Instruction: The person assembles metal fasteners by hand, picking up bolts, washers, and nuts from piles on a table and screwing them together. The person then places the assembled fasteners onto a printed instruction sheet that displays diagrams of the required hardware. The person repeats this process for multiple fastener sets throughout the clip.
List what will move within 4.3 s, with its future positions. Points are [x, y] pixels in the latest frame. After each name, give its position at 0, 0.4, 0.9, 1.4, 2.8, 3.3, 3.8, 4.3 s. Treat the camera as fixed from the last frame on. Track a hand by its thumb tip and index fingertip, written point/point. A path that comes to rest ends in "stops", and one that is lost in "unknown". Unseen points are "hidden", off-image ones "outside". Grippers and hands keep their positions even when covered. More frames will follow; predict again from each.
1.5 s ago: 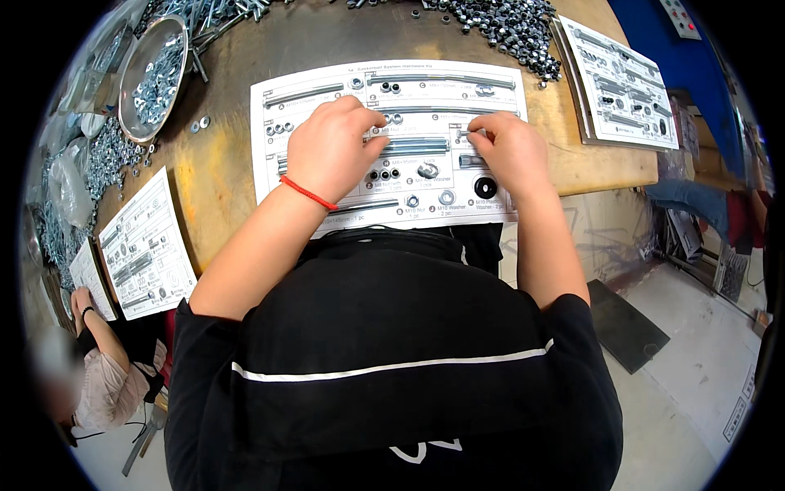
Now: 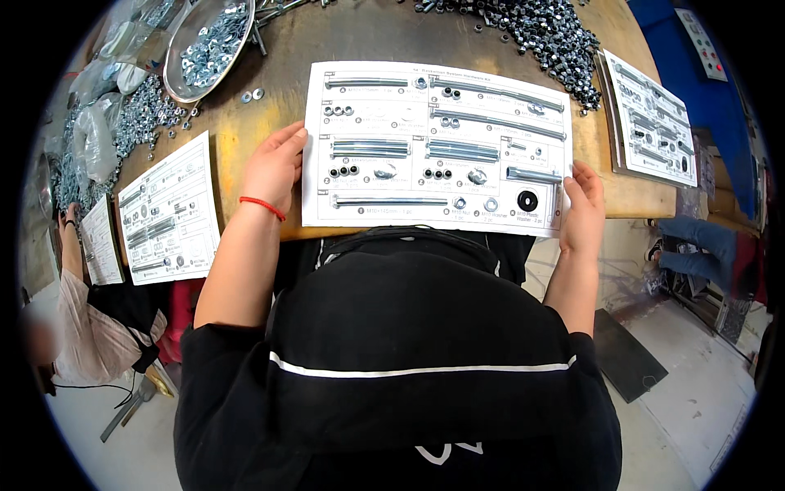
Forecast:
printed hardware sheet with black washer: [437, 147] [465, 141] [623, 142] [639, 130] [656, 117] stops
printed hardware sheet: [168, 212] [168, 212] [168, 212] [168, 212] [205, 205] [225, 201] [326, 157] [384, 137]
left hand: [305, 131]/[311, 124] [316, 118]/[332, 103] [550, 93]/[551, 86] [605, 104]/[604, 98] [142, 271]/[147, 265] [154, 274]/[155, 267] [229, 239]/[228, 233] [282, 206]/[264, 209]
right hand: [567, 180]/[573, 163] [603, 179]/[611, 164] [692, 178]/[696, 174] [698, 150]/[703, 149] [227, 404]/[199, 377] [237, 380]/[198, 360] [435, 128]/[410, 119] [372, 73]/[361, 68]

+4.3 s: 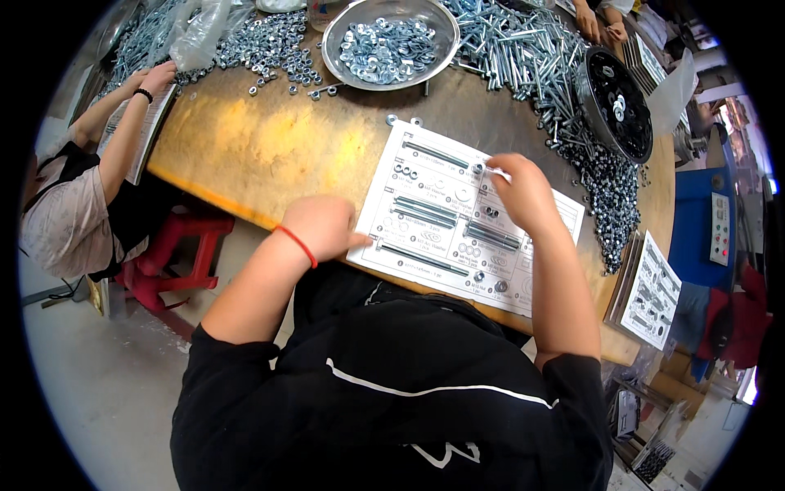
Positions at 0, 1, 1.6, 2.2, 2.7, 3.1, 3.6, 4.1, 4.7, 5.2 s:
small stack of silver arc washers: hidden [436, 161] [458, 230] [486, 252] [513, 247] [559, 218] stops
stack of silver arc washers: hidden hidden hidden hidden hidden hidden hidden hidden [487, 129] [473, 163]
left hand: [365, 231]/[344, 222] [430, 155]/[435, 165] [451, 228]/[450, 224] [476, 251]/[475, 247] [499, 243]/[502, 250] [500, 232]/[500, 201] [386, 121]/[384, 103] [383, 78]/[380, 71] [484, 140]/[478, 131] [466, 174]/[466, 147]
right hand: [497, 176]/[490, 164] [441, 170]/[444, 162] [660, 407]/[647, 438] [629, 383]/[646, 377] [509, 259]/[517, 244] [554, 224]/[557, 213] [572, 244]/[580, 232] [573, 259]/[582, 247] [530, 176]/[535, 158] [475, 171]/[471, 165]

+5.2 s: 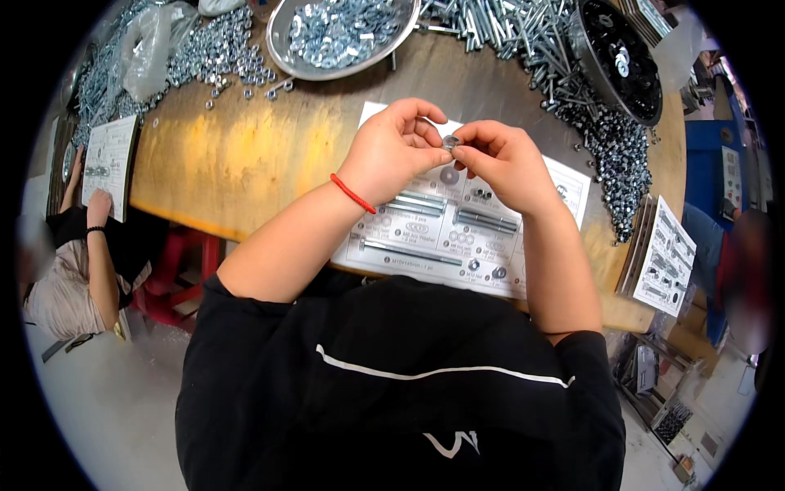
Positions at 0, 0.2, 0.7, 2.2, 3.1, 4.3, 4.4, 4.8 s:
stack of silver arc washers: [450, 144] [431, 194] [414, 225] stops
stack of silver arc washers: hidden hidden hidden hidden [335, 36] [476, 253] [507, 248] [498, 245]
single silver washer: hidden hidden hidden hidden hidden [467, 241] [452, 226] [333, 149]
left hand: [445, 156]/[441, 123] [414, 197]/[416, 168] [401, 230]/[401, 217] [339, 166]/[337, 168] [314, 125]/[331, 120] [462, 257]/[475, 228] [448, 242]/[461, 216] [336, 157]/[339, 139]
right hand: [455, 151]/[451, 144] [447, 198]/[440, 190] [435, 232]/[429, 219] [348, 52]/[351, 49] [340, 50]/[343, 38] [478, 259]/[480, 234] [499, 254]/[504, 229] [500, 249]/[499, 237]

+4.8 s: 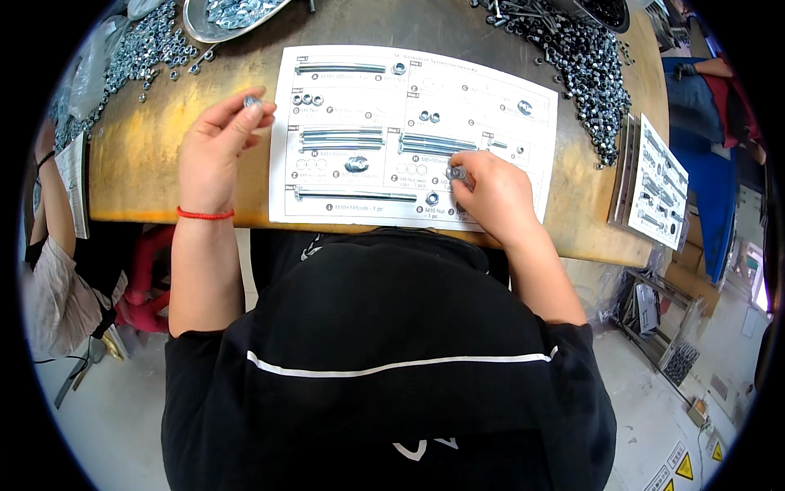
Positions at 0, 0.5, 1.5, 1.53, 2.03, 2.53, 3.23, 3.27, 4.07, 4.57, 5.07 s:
three black-capped nuts: hidden hidden hidden hidden hidden [449, 39] [436, 33] [424, 32] [314, 165] stops
three black-capped nuts: hidden hidden hidden hidden hidden [472, 50] [479, 50] [479, 51] [406, 171] stops
left hand: [253, 107]/[259, 91] [217, 0]/outside [445, 48]/[448, 31] [442, 48]/[445, 30] [438, 32]/[431, 30] [449, 48]/[457, 36] [430, 39]/[431, 30] [421, 36]/[422, 26] [312, 173]/[314, 159] [257, 131]/[248, 134] [260, 125]/[251, 130]
right hand: [462, 180]/[459, 167] [500, 180]/[507, 156] [481, 63]/[486, 46] [481, 65]/[485, 48] [475, 57]/[477, 49] [467, 60]/[469, 50] [476, 56]/[474, 45] [477, 57]/[475, 46] [417, 175]/[405, 166] [490, 57]/[491, 44] [475, 43]/[476, 31]

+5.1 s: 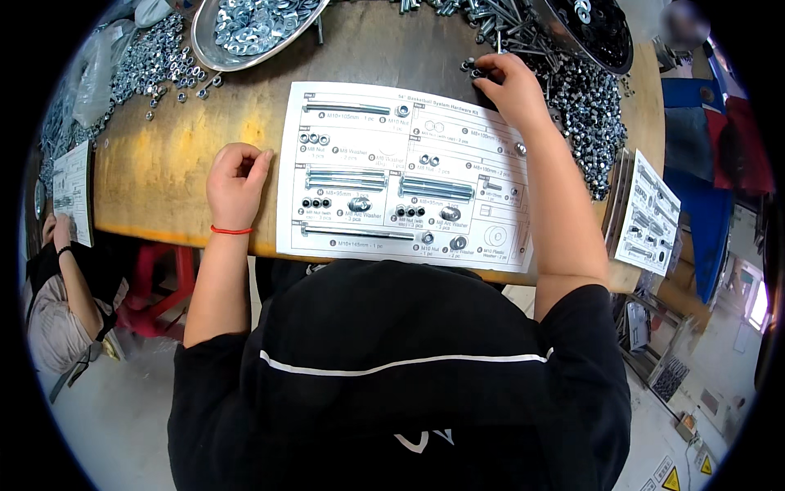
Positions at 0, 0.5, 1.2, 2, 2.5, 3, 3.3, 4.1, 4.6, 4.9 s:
pair of black-capped nuts: [480, 74] [486, 82] [437, 128] stops
pair of long silver bolts: hidden hidden hidden [437, 23] [472, 101] [474, 126] [473, 124] [478, 128] stops
long silver bolt: hidden hidden hidden hidden hidden hidden hidden [429, 10] [406, 42] [471, 89]
left hand: [267, 154]/[258, 158] [268, 151]/[259, 156] [272, 159]/[261, 165] [272, 157]/[264, 160] [441, 93]/[440, 86] [419, 109]/[419, 106] [418, 111]/[419, 108] outside [395, 41]/[394, 24] [476, 100]/[484, 90]
right hand: [479, 80]/[481, 67] [483, 84]/[486, 74] [440, 74]/[445, 61] [425, 12]/[427, 24] [497, 119]/[493, 120] [530, 145]/[531, 138] [525, 143]/[525, 137] [463, 16]/[464, 18] [534, 152]/[542, 147] [490, 169]/[493, 162]

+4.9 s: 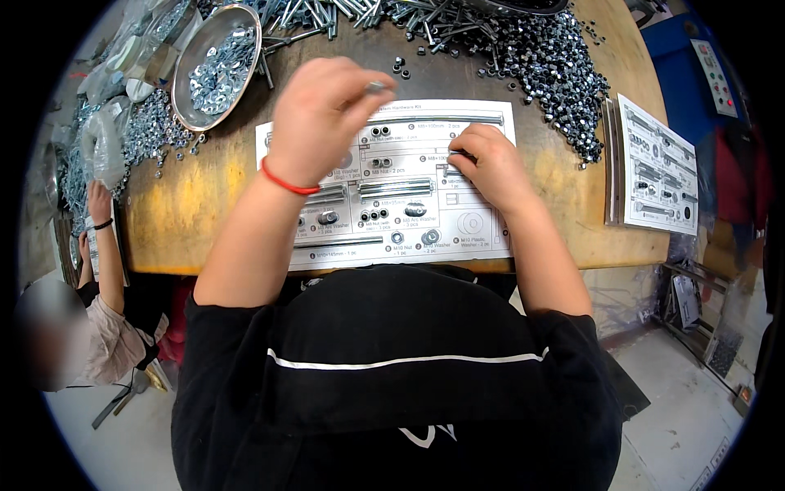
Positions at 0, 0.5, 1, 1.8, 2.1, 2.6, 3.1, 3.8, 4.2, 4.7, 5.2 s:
long silver bolt: [373, 87] [439, 153] stops
short thick silver bolt: hidden hidden hidden hidden hidden outside outside [472, 200] [477, 203] stops
left hand: [382, 95]/[386, 84] [424, 155]/[424, 147] [413, 156]/[413, 151] [251, 154]/[251, 156] [252, 154]/[253, 162] [251, 154]/[252, 164] [241, 149]/[243, 154] [263, 197]/[263, 199] [268, 219]/[269, 222] [267, 225]/[269, 229] [269, 226]/[270, 230]
right hand: [453, 158]/[455, 150] [458, 154]/[456, 152] [449, 154]/[448, 151] [349, 13]/[346, 3] outside outside outside [490, 212]/[484, 192] [500, 212]/[502, 198] [504, 211]/[507, 198] outside

